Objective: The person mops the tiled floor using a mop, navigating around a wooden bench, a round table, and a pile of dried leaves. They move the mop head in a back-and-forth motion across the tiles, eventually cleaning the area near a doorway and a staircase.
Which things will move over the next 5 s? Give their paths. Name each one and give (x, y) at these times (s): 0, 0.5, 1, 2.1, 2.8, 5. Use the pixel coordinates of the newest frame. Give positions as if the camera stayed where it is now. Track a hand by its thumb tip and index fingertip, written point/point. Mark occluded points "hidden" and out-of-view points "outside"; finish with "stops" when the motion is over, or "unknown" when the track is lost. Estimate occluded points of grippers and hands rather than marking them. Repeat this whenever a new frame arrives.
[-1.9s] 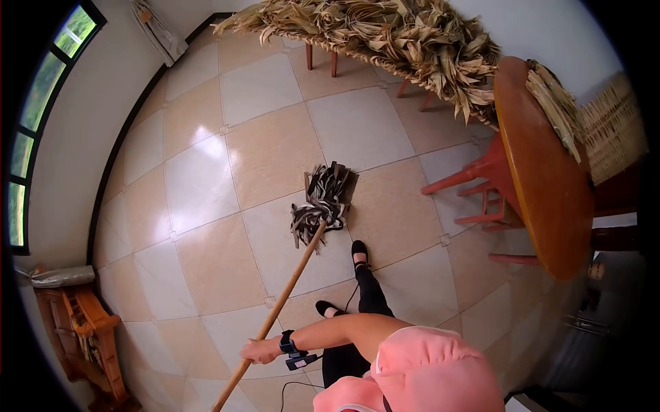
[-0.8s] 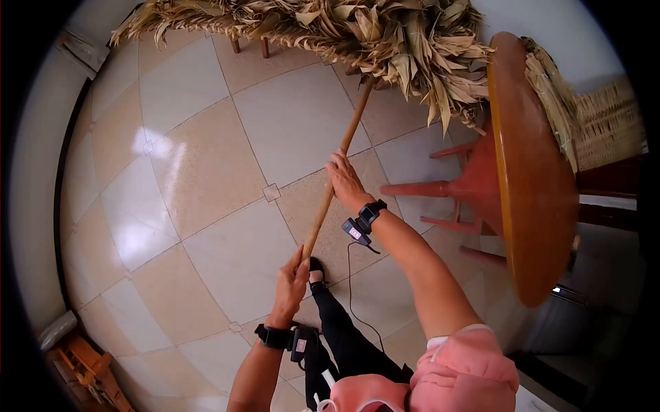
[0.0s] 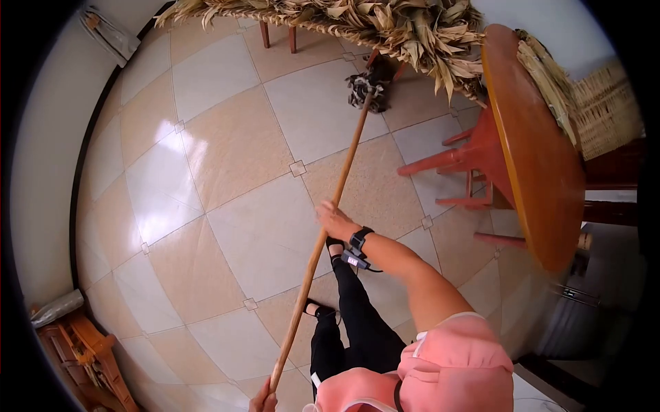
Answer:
wooden-handled rag mop: (325, 229) (334, 229) (344, 229) (361, 176) (323, 188) (352, 336)

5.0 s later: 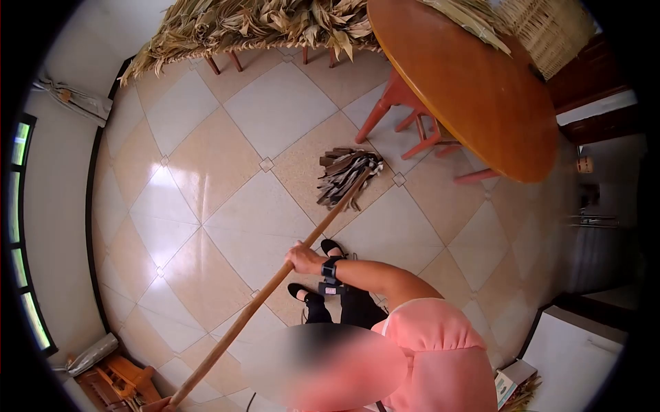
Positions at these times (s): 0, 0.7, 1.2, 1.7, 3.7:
wooden-handled rag mop: (290, 265) (303, 330) (301, 339) (299, 348) (251, 407)
left hand: (167, 410)/(169, 402) outside unknown
right hand: (295, 263)/(292, 265) (319, 297)/(316, 298) unknown

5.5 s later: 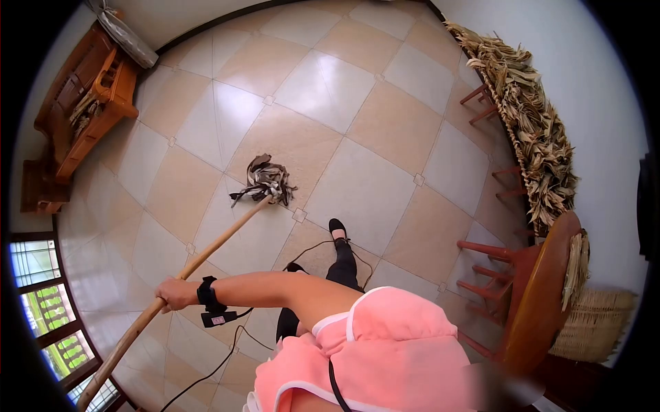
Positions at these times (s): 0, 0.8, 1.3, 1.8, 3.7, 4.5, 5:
wooden-handled rag mop: (181, 278) (421, 186) (233, 248) (154, 272) hidden (329, 113) (180, 124)
right hand: (170, 308)/(170, 298) (420, 196)/(421, 196) (232, 260)/(237, 252) (141, 295)/(143, 287) unknown

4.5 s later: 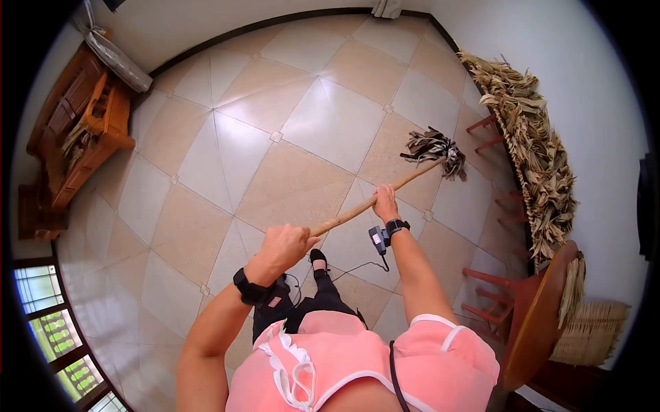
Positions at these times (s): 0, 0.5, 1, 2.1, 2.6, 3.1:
wooden-handled rag mop: (369, 203) (204, 217) (112, 223) (318, 82) (162, 125) (129, 118)
left hand: (313, 242)/(298, 243) (91, 293)/(86, 291) unknown
right hand: (375, 198)/(375, 194) (213, 228)/(215, 226) (106, 260)/(108, 252) (336, 104)/(334, 101) (155, 160)/(159, 155) (109, 143)/(111, 139)

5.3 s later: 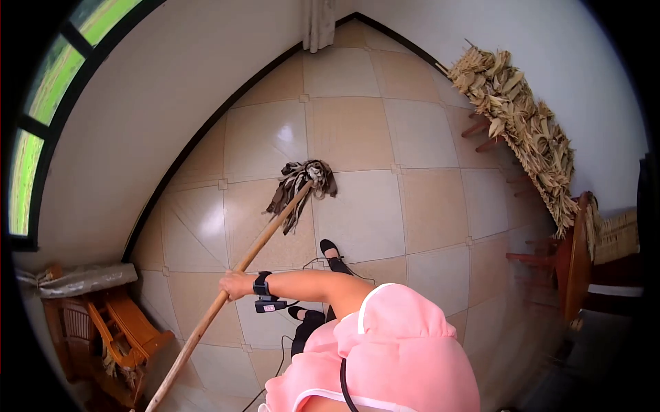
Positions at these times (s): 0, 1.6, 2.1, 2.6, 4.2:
wooden-handled rag mop: (236, 274) (226, 233) (154, 255) (104, 270) (125, 344)
left hand: (133, 411)/outside (152, 344)/(148, 349) unknown
right hand: (229, 300)/(226, 293) (238, 234)/(240, 234) unknown

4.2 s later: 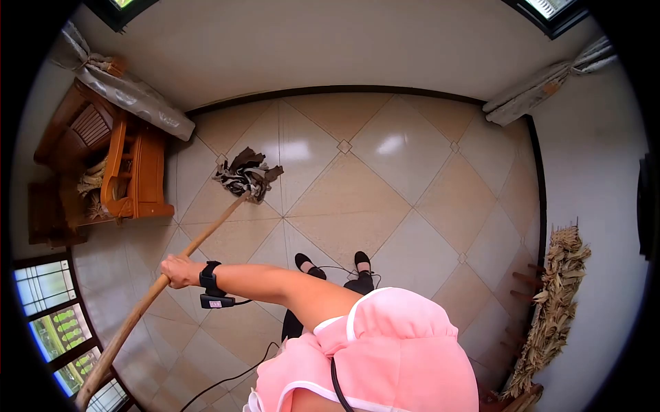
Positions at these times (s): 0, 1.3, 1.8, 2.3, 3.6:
wooden-handled rag mop: (178, 261) (288, 367) outside (359, 409) outside
right hand: (179, 278)/(178, 274) (284, 348)/(282, 347) (230, 393)/(227, 393) (362, 372)/(361, 372) outside

